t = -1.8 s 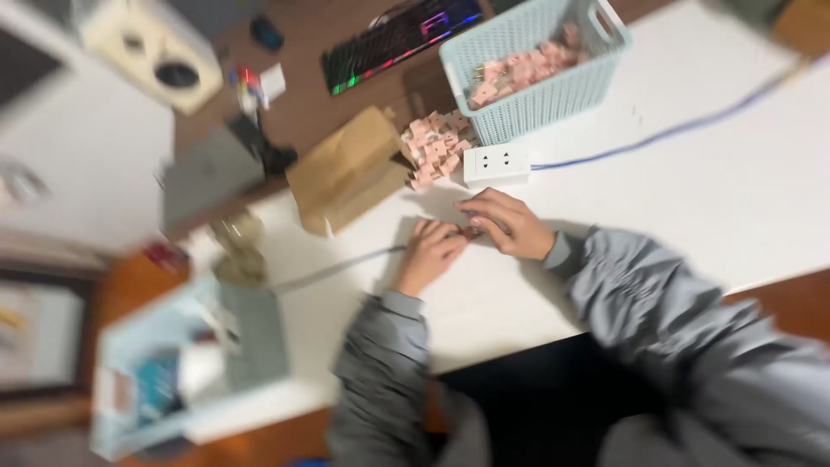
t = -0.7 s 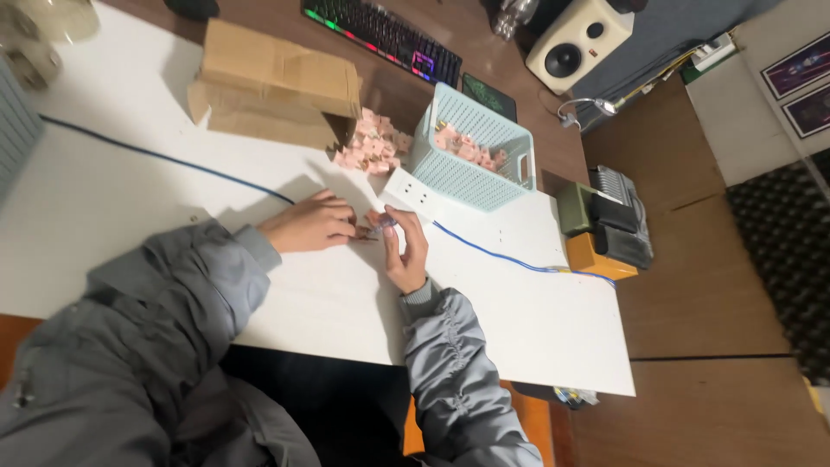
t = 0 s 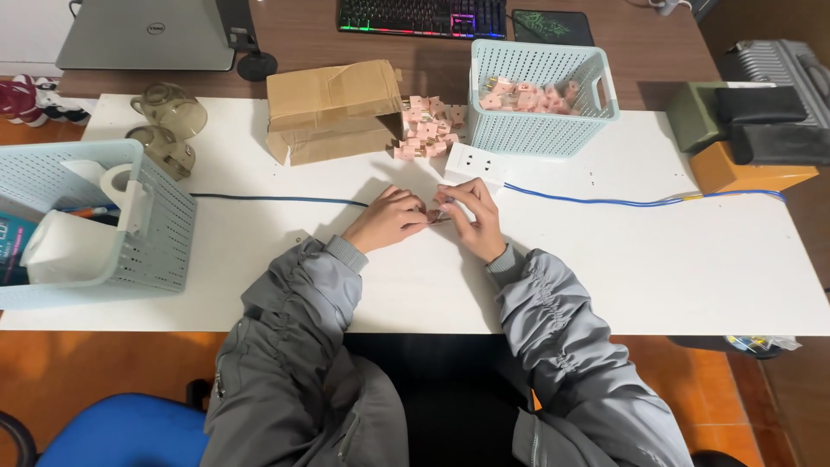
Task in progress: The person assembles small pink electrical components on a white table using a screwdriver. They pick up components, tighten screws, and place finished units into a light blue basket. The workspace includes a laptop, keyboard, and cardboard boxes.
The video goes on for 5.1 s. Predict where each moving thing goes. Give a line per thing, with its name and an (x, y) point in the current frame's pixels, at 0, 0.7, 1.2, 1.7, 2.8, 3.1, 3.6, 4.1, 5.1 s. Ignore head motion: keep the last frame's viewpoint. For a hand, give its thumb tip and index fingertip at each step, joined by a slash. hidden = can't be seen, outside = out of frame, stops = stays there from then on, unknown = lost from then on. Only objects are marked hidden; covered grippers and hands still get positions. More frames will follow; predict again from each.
small clear-handled screwdriver: (447, 202) (449, 205) (447, 207) (453, 209) (477, 193) (452, 190) (443, 184) stops
left hand: (427, 222)/(422, 226) (428, 222)/(425, 224) (427, 223)/(425, 225) (428, 225)/(426, 226) (430, 220)/(430, 205) (428, 220)/(427, 203) (426, 226)/(422, 212) (424, 226)/(427, 215) (427, 225)/(429, 215)
right hand: (443, 204)/(440, 185) (454, 203)/(442, 185) (443, 210)/(441, 189) (451, 205)/(445, 187) (485, 197)/(476, 195) (465, 204)/(458, 196) (430, 217)/(437, 209) stops

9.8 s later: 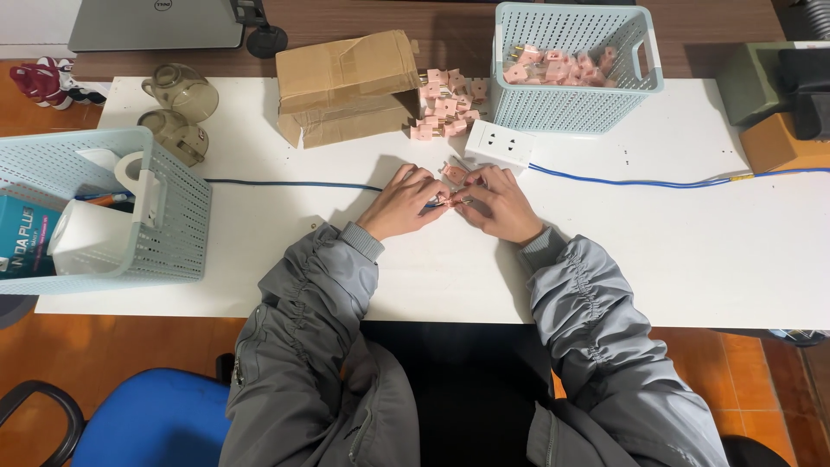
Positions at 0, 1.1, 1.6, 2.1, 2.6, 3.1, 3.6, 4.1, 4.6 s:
tiny pink cord clamp: hidden hidden hidden (413, 176) (413, 176) (412, 179) (441, 195) stops
left hand: (447, 207)/(443, 198) (442, 202)/(441, 194) (438, 199)/(437, 192) (403, 172)/(403, 169) (413, 186)/(412, 168) (417, 189)/(415, 178) (450, 206)/(451, 191) (454, 205)/(455, 188) (457, 208)/(456, 192)

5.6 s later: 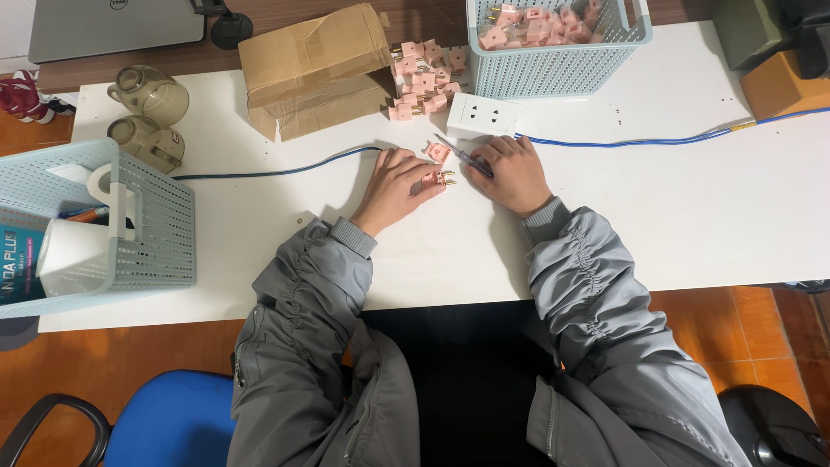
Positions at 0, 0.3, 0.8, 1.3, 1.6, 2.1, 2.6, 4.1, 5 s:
small clear-handled screwdriver: (464, 157) (467, 148) (479, 139) (479, 142) (478, 143) (477, 143) (477, 144) (451, 158) (445, 157)
left hand: (443, 189)/(441, 169) (441, 189)/(442, 172) (442, 188)/(441, 170) (441, 188)/(442, 170) (441, 189)/(442, 171) (442, 189)/(442, 171) (443, 189)/(442, 171) (442, 188)/(432, 179) (440, 191)/(428, 181)
right hand: (466, 166)/(476, 157) (470, 156)/(477, 148) (476, 143)/(479, 128) (478, 146)/(488, 114) (476, 148)/(485, 117) (474, 149)/(481, 120) (475, 149)/(490, 113) (446, 161)/(450, 130) (448, 162)/(439, 141)

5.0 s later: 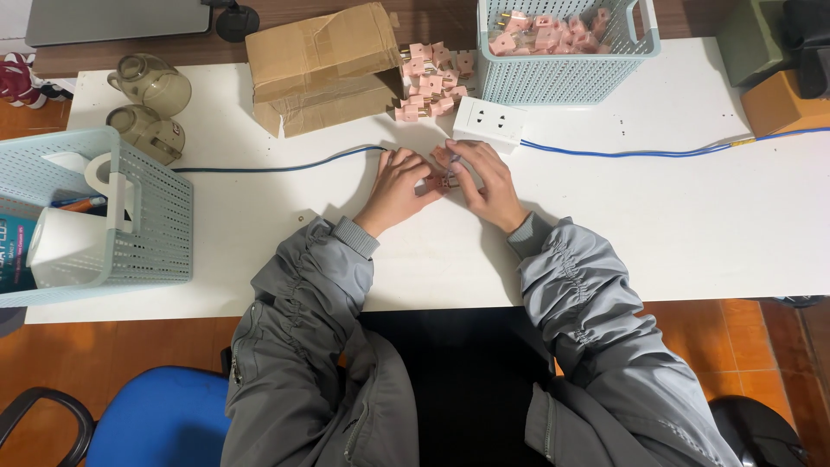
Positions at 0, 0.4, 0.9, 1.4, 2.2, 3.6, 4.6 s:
small clear-handled screwdriver: (451, 160) (453, 167) (453, 163) (455, 165) (485, 144) (445, 144) (445, 144)
left hand: (442, 193)/(431, 182) (443, 192)/(433, 181) (443, 193)/(433, 183) (443, 192)/(433, 181) (445, 191)/(441, 166) (434, 174)/(440, 157) (429, 162)/(427, 134)
right hand: (453, 165)/(446, 143) (448, 170)/(446, 149) (455, 166)/(449, 142) (459, 165)/(449, 142) (483, 149)/(496, 143) (451, 166)/(451, 164) (434, 183)/(439, 161)

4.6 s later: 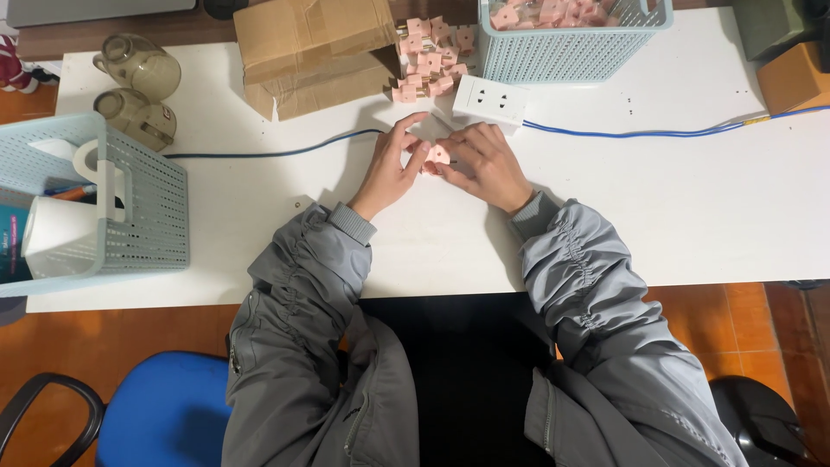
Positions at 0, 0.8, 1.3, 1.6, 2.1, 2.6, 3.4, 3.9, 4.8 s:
pink plug body with metal prongs: (437, 158) (436, 168) (435, 167) (435, 169) (435, 154) (390, 104) (408, 116) (419, 126) (429, 139)
pink plug cover: (438, 154) (435, 165) (433, 164) (433, 166) (434, 151) (385, 105) (404, 116) (417, 124) (425, 139)
left hand: (428, 145)/(426, 116) (416, 136)/(419, 114) (416, 136)/(420, 116) (417, 137)/(422, 120) (438, 152)/(435, 129) (384, 112)/(380, 91) (399, 122)/(398, 97) (411, 131)/(415, 107) (426, 143)/(432, 125)
right hand: (434, 167)/(439, 144) (433, 177)/(437, 155) (432, 177)/(436, 156) (434, 178)/(437, 156) (433, 166)/(437, 137) (418, 154)/(414, 148) (422, 165)/(426, 158) (425, 155)/(429, 149) (435, 139)/(434, 123)

